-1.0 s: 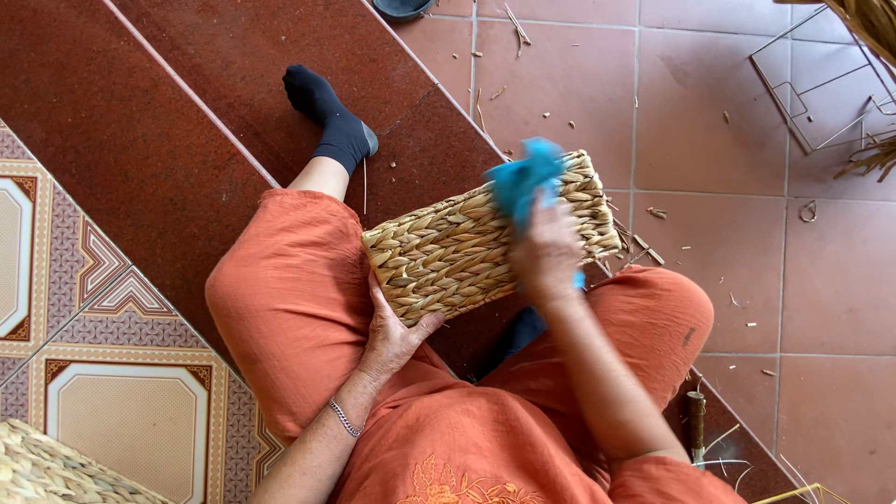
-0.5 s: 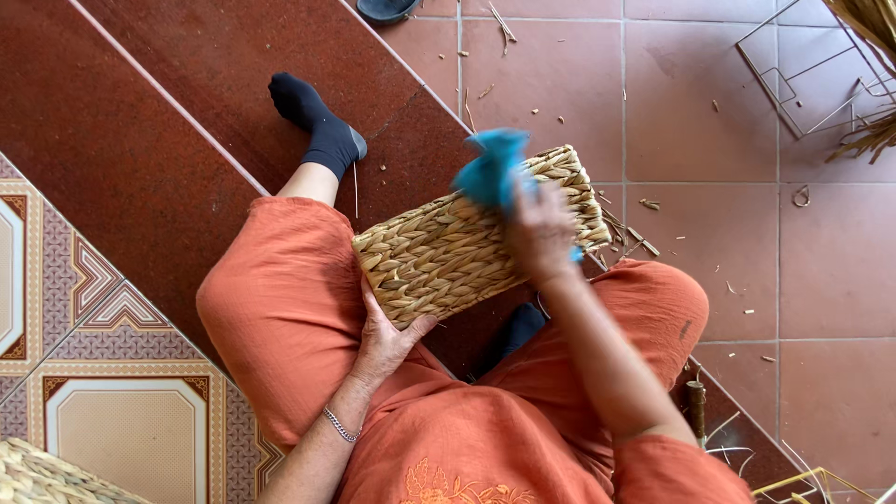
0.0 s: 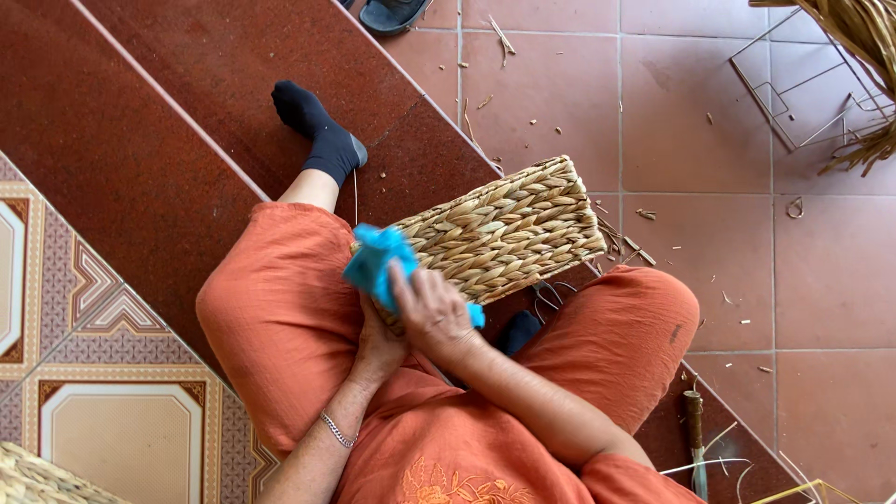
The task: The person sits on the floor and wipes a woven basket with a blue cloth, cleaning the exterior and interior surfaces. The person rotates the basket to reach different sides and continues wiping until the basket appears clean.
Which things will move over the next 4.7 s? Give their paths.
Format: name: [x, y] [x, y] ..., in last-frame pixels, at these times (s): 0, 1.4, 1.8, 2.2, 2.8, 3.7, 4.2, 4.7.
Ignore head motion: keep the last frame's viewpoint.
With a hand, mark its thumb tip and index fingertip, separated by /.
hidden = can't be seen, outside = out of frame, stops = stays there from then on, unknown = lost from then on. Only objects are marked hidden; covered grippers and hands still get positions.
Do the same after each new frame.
rectangular woven basket: [479, 241] [481, 241] [483, 237] [476, 241] [480, 235] [473, 199] [466, 196] [478, 191]
blue cloth: [384, 266] [585, 144] [366, 268] [530, 154] [601, 159] [516, 183] [557, 158] [402, 222]
left hand: [427, 318]/[371, 270] [439, 318]/[372, 259] [435, 311]/[389, 260] [435, 319]/[371, 261] [381, 243]/[356, 223] [426, 254]/[385, 234] [442, 275]/[385, 236] [450, 288]/[380, 242]
right hand: [423, 291]/[410, 251] [572, 176]/[600, 140] [403, 292]/[386, 254] [540, 187]/[552, 151] [609, 151]/[600, 150] [516, 199]/[530, 174] [549, 177]/[567, 145] [434, 227]/[413, 198]

